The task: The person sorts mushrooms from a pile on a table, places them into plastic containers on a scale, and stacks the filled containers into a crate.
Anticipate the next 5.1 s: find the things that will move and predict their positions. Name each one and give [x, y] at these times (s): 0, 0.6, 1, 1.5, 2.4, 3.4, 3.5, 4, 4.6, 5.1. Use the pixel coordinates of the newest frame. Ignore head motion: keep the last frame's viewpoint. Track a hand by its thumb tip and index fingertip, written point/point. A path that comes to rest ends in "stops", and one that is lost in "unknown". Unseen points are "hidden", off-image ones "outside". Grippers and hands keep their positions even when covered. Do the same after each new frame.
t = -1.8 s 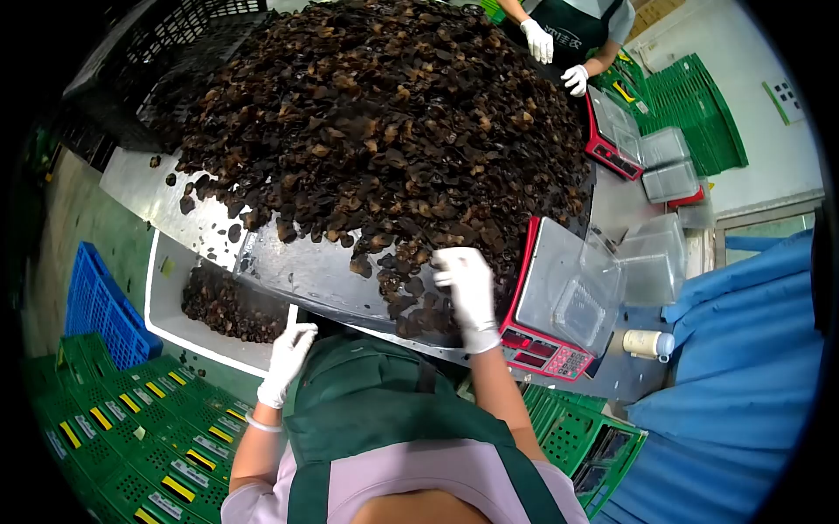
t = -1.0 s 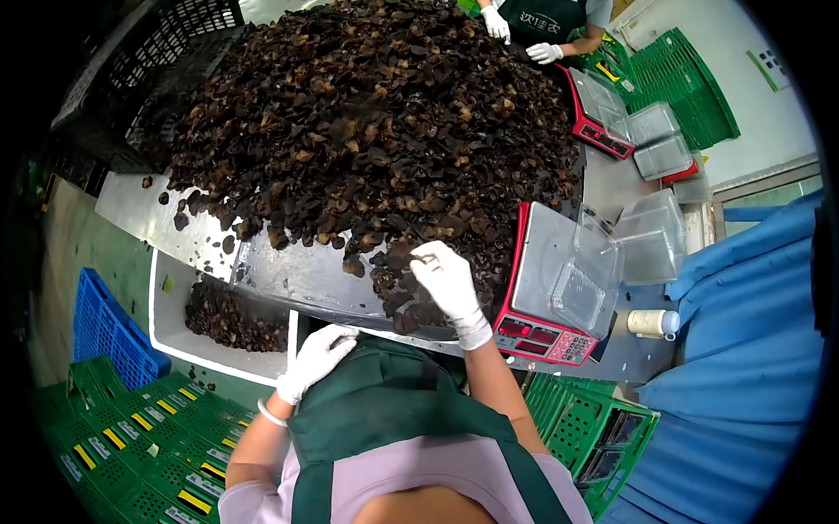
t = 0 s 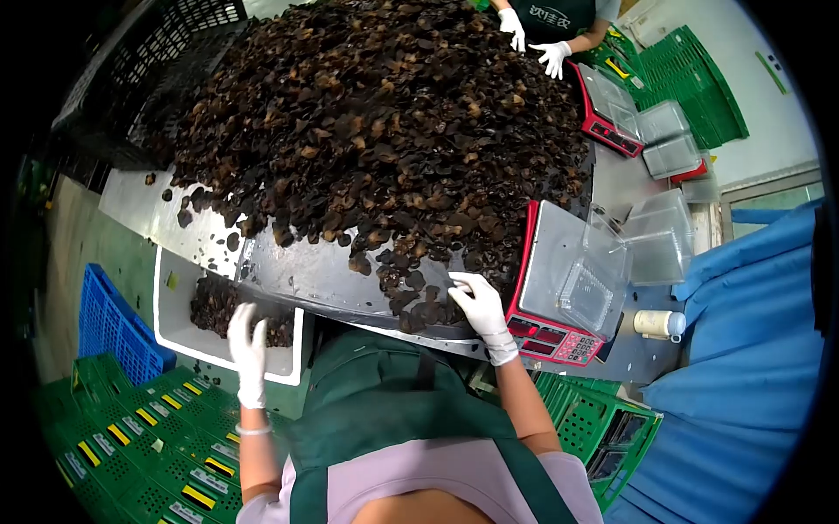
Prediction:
handful of dark mushrooms: [426, 314] [413, 301] [446, 287] [434, 277] [604, 295] [583, 295] stops
handful of dark mushrooms: hidden hidden hidden hidden hidden hidden hidden [361, 289] [371, 274] [407, 263]
handful of dark mushrooms: hidden hidden hidden hidden hidden [457, 292] [465, 284] [431, 301] [424, 278] [487, 288]
left hand: [262, 324]/[252, 308] [392, 306]/[394, 290] [331, 278]/[345, 274] [314, 305]/[311, 286] [300, 286]/[298, 278] [359, 298]/[355, 278] [362, 304]/[357, 278] [364, 321]/[347, 278] [372, 290]/[371, 269] [390, 234]/[422, 238]
right hand: [444, 295]/[449, 275] [416, 312]/[420, 284] [456, 270]/[437, 265] [461, 262]/[437, 249] [628, 287]/[614, 276] [456, 300]/[451, 282] [460, 289]/[459, 269] [437, 310]/[421, 284] [431, 277]/[422, 257] [496, 274]/[483, 257]

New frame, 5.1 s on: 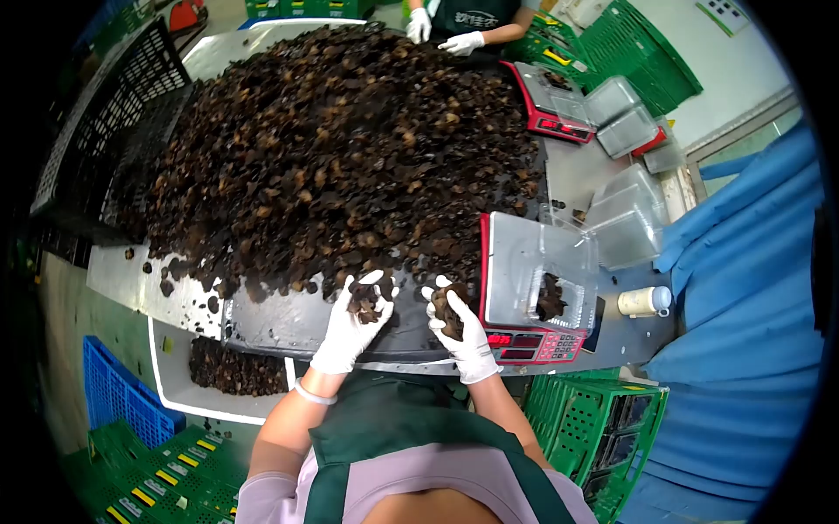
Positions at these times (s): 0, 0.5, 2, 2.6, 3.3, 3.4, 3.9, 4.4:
handful of dark mushrooms: [367, 300] [570, 282] hidden hidden hidden hidden hidden hidden
handful of dark mushrooms: [448, 309] [586, 296] hidden hidden hidden hidden hidden hidden
few dark mushroom pieces: hidden hidden [394, 325] [557, 293] hidden hidden hidden hidden
left hand: [346, 277]/[377, 274] [563, 269]/[568, 262] [351, 328]/[349, 323] [349, 324]/[348, 316] [322, 218]/[323, 198] [329, 237]/[328, 222] [328, 350]/[336, 330] [329, 314]/[320, 290]
right hand: [454, 294]/[440, 280] [592, 286]/[590, 276] [393, 326]/[387, 312] [549, 284]/[556, 275] [343, 225]/[343, 189] [350, 242]/[342, 219] [391, 334]/[387, 322] [392, 305]/[393, 278]

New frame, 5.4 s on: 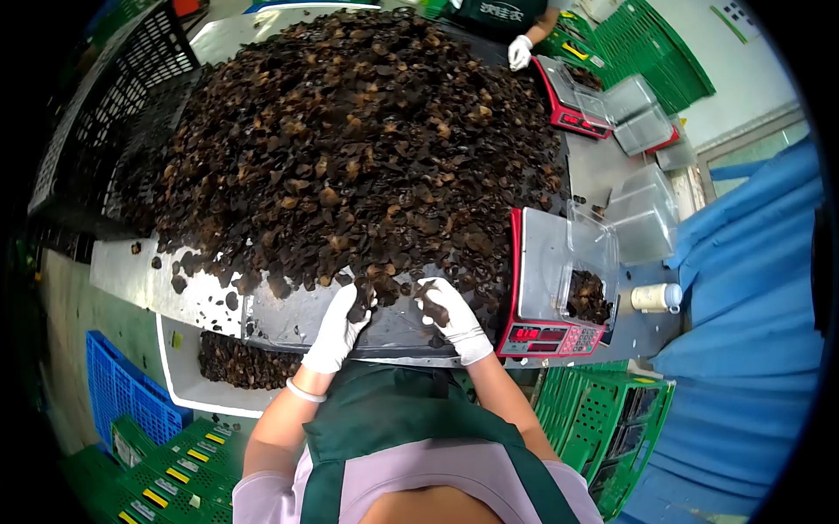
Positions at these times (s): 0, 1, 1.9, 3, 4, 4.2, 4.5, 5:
clear plastic clamshell container: [589, 282] [589, 282] [600, 285] [593, 304] [603, 294] [590, 284] [590, 284] [587, 293]
handful of dark mushrooms: [362, 300] [597, 287] hidden hidden hidden hidden hidden hidden
handful of dark mushrooms: [431, 304] [611, 292] hidden hidden hidden hidden hidden hidden
left hand: [352, 289]/[363, 285] [600, 275]/[602, 271] [557, 313]/[548, 295] [568, 319]/[587, 292] [586, 287]/[597, 270] [507, 334]/[515, 321] [483, 360]/[484, 348] [545, 323]/[537, 307]
right hand: [431, 293]/[422, 284] [614, 290]/[618, 276] [642, 276]/[639, 262] [589, 340]/[587, 343] [613, 305]/[617, 297] [598, 294]/[606, 287] [612, 310]/[622, 279] [631, 272]/[631, 258]

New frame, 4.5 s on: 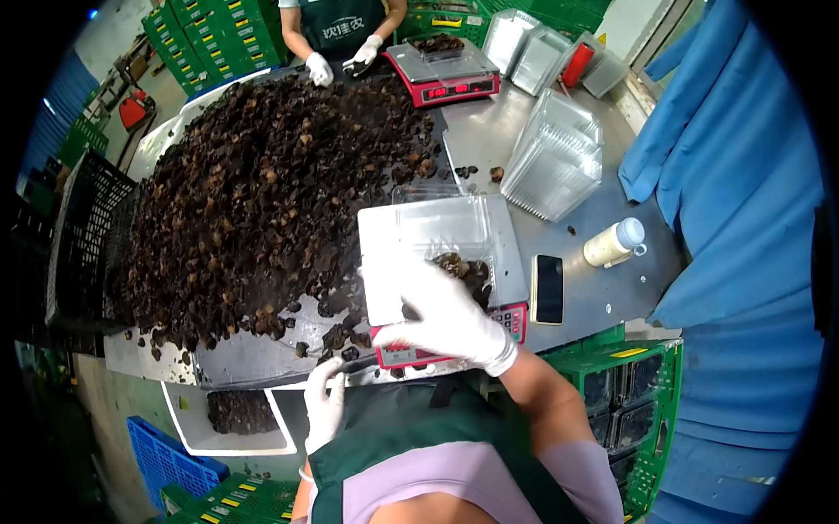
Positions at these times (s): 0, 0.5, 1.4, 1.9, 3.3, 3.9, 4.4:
clear plastic clamshell container: [446, 262] [442, 277] [459, 353] [537, 362] hidden hidden hidden
clear plastic clamshell container: hidden hidden hidden hidden [543, 153] [466, 200] [409, 262]
left hand: [338, 376]/[334, 363] [391, 327]/[394, 310] [397, 316]/[404, 312] [494, 327]/[501, 317] [374, 390]/[374, 373] [257, 363]/[248, 352] [269, 351]/[262, 339]
right hand: [399, 298]/[396, 254] [500, 231]/[501, 213] [507, 341]/[516, 308] [566, 390]/[602, 355] [555, 165]/[564, 157] [466, 272]/[470, 265] [328, 366]/[326, 321]

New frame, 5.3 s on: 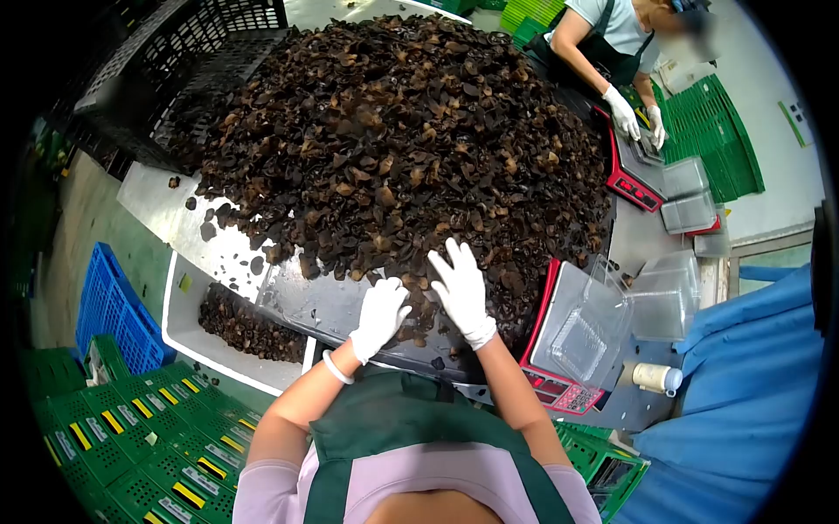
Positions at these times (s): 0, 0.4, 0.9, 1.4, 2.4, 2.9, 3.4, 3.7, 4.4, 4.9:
left hand: [407, 310]/[403, 296] [365, 307]/[362, 298] [381, 318]/[375, 295] [391, 319]/[390, 303] [320, 331]/[321, 323] [233, 313]/[230, 303] [342, 311]/[333, 288] [374, 318]/[372, 295] [393, 351]/[397, 312] [397, 350]/[400, 318]
right hand: [438, 285]/[436, 255] [425, 299]/[418, 276] [421, 313]/[414, 295] [443, 325]/[435, 314] [426, 304]/[428, 294] [333, 337]/[329, 302] [422, 294]/[426, 287] [445, 291]/[446, 290] [440, 334]/[439, 320] [400, 354]/[405, 323]

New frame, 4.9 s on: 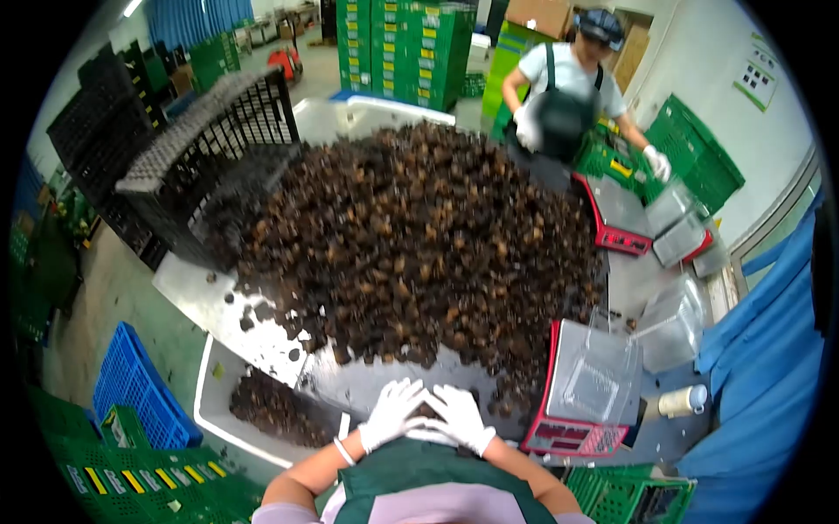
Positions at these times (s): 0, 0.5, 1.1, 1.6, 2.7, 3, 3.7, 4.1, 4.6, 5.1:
handful of dark mushrooms: [423, 410] [421, 403] [446, 384] [591, 366] [591, 391] stops
left hand: [424, 419]/[424, 391] [425, 409]/[423, 388] [434, 356]/[450, 365] [549, 328]/[581, 337] [433, 426]/[426, 410] [423, 404]/[419, 386] [381, 410]/[384, 395] [365, 362]/[365, 346] [357, 395]/[345, 368] [379, 387]/[368, 354]
right hand: [427, 423]/[428, 395] [427, 410]/[422, 395] [461, 372]/[460, 364] [624, 362]/[614, 351] [603, 385]/[604, 373] [469, 360]/[471, 338] [423, 394]/[406, 381] [391, 387]/[385, 361] [434, 396]/[450, 357] [383, 406]/[385, 359]

